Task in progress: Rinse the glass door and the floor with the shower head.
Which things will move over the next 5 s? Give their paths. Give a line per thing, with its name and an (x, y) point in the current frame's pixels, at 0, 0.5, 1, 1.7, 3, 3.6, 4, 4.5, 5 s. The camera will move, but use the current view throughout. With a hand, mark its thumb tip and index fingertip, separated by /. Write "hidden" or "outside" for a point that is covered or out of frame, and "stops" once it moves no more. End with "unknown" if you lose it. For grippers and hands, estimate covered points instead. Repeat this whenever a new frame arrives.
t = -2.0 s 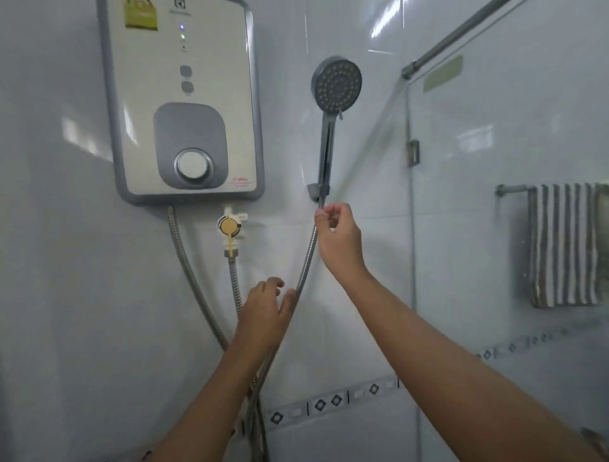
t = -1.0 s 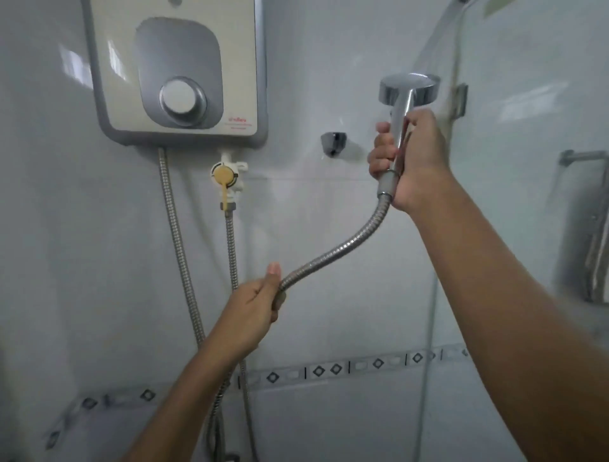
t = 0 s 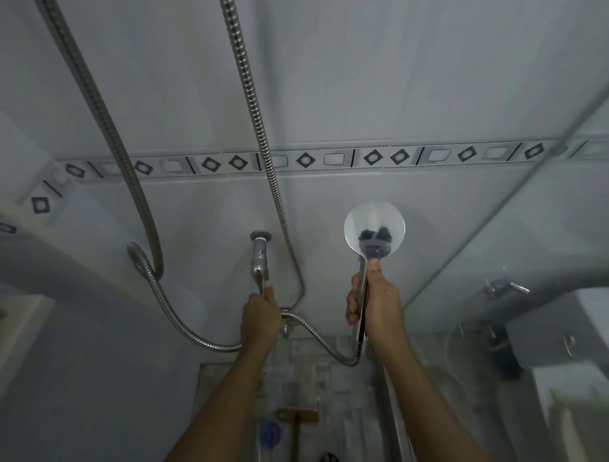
chrome handheld shower head: (373, 245) (378, 249) outside hidden hidden hidden hidden hidden hidden
flexible metal shower hose: (233, 348) (241, 338) (358, 278) outside hidden hidden hidden hidden hidden
left hand: (266, 280)/(267, 304) (275, 277)/(280, 292) (377, 243)/(334, 283) outside unknown
right hand: (372, 258)/(348, 288) (378, 262)/(358, 297) outside/(527, 261) unknown

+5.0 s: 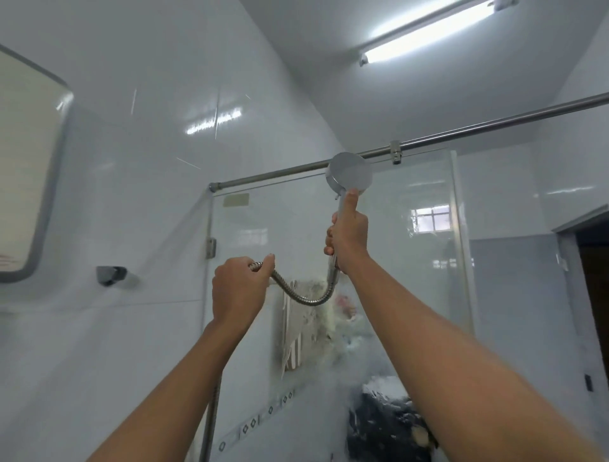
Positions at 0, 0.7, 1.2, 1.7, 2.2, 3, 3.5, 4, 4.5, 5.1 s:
chrome handheld shower head: (347, 184) (301, 196) (427, 163) (311, 174) (276, 201) (334, 408) outside outside outside hidden
flexible metal shower hose: (257, 266) (224, 284) (320, 267) (228, 265) (186, 295) outside outside outside hidden hidden
left hand: (269, 255)/(249, 285) (238, 270)/(214, 302) (337, 251)/(317, 286) (243, 248)/(222, 285) (205, 279)/(173, 314) outside outside unknown
right hand: (353, 189)/(336, 220) (308, 199)/(298, 232) (440, 165)/(418, 207) (321, 174)/(308, 210) (287, 202)/(273, 236) (350, 417)/(335, 461) outside outside unknown

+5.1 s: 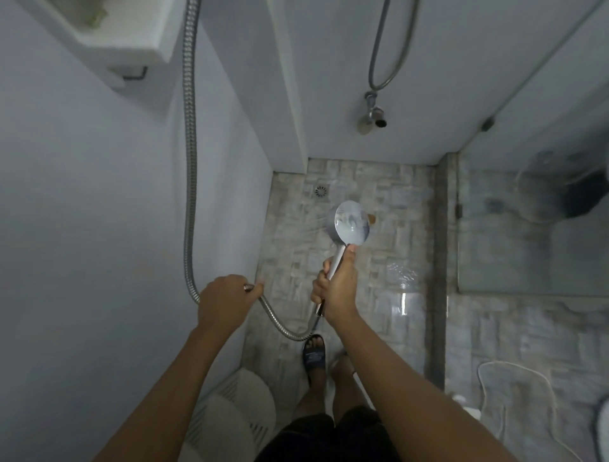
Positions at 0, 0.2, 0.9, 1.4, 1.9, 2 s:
chrome handheld shower head: (348, 234) (354, 242) (498, 268) outside outside outside
flexible metal shower hose: (250, 288) (260, 291) (364, 276) (447, 265) (462, 209) (461, 197)
left hand: (262, 285)/(240, 306) (273, 288)/(250, 310) (375, 275)/(352, 290) (461, 265)/(436, 278) (472, 210)/(457, 222) (473, 195)/(456, 207)
right hand: (353, 243)/(326, 272) (359, 252)/(332, 279) (497, 279)/(456, 293) outside/(563, 303) outside/(582, 239) outside/(580, 220)

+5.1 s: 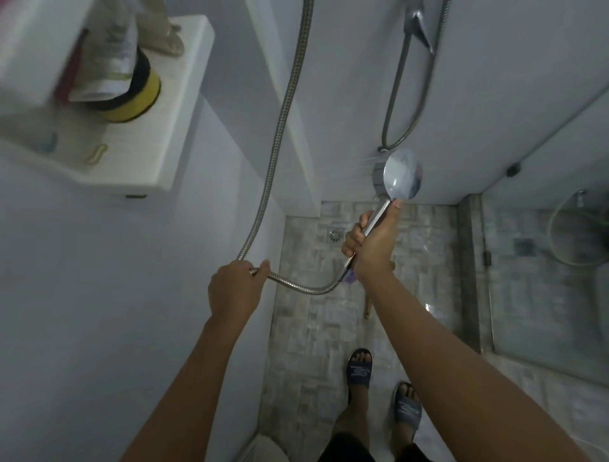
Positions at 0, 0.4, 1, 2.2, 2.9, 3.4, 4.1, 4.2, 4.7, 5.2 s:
chrome handheld shower head: (395, 187) (435, 173) (513, 166) outside (608, 149) (564, 152) (424, 223) (398, 237) (356, 311) (407, 403)
flexible metal shower hose: (255, 271) (261, 254) (303, 238) (472, 204) (437, 216) (411, 225) (295, 307) (276, 326) (276, 403) outside
left hand: (264, 259)/(251, 288) (271, 243)/(259, 271) (315, 229)/(302, 254) (482, 197)/(465, 218) (451, 206)/(431, 224) (420, 220)/(412, 237) (304, 296)/(292, 322) (286, 313)/(272, 341) (283, 389)/(267, 426) (319, 457)/outside
right hand: (399, 200)/(362, 226) (436, 191)/(393, 208) (508, 186)/(453, 200) outside outside/(569, 187) (571, 165)/(528, 194) (433, 236)/(398, 271) (407, 251)/(375, 286) (371, 321)/(347, 366) (419, 414)/outside

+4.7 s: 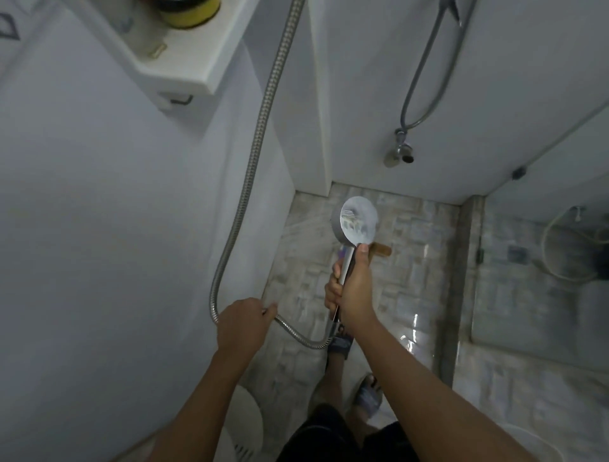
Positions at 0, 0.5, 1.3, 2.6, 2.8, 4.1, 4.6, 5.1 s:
chrome handheld shower head: (354, 232) (384, 314) (548, 385) (525, 302) (528, 292) (456, 194) (381, 217) (434, 186)
flexible metal shower hose: (268, 311) (289, 371) (397, 384) (379, 328) (359, 313) (321, 240) (291, 254) (301, 224)
left hand: (276, 303)/(257, 326) (298, 361)/(279, 389) (409, 376)/(383, 390) (389, 321)/(374, 344) (370, 305)/(354, 329) (332, 237)/(314, 253) (303, 249)/(283, 266) (312, 220)/(294, 238)
right hand: (365, 244)/(338, 277) (393, 325)/(365, 363) (555, 405)/(496, 415) (531, 317)/(485, 341) (528, 308)/(476, 323) (462, 203)/(416, 230) (384, 228)/(352, 253) (435, 199)/(392, 221)

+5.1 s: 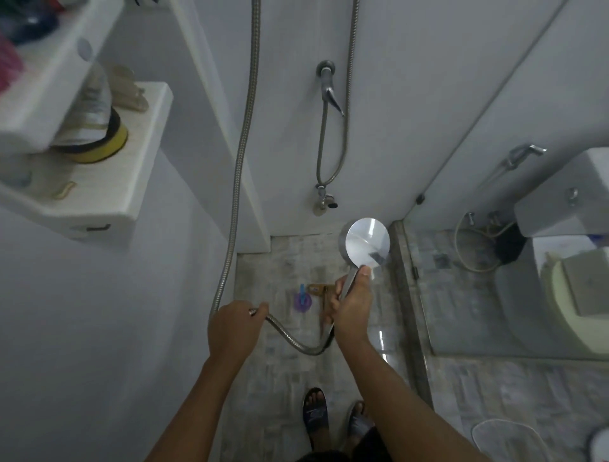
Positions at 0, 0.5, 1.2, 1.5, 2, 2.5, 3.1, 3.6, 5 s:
chrome handheld shower head: (363, 254) (419, 198) (426, 97) (419, 92) (433, 32) outside hidden hidden hidden
flexible metal shower hose: (255, 311) (306, 241) (349, 134) (335, 139) (335, 118) (360, 1) outside hidden outside
chrome faucet lever: (332, 98) (332, 98) (337, 91) (329, 100) (339, 75) stops
left hand: (264, 303)/(251, 329) (315, 238)/(303, 256) (350, 101)/(336, 134) (334, 106)/(319, 142) (326, 96)/(322, 124) outside/(345, 11) outside unknown
right hand: (366, 266)/(337, 292) (417, 207)/(387, 231) (422, 107)/(398, 128) (416, 102)/(394, 123) (429, 48)/(404, 86) outside unknown

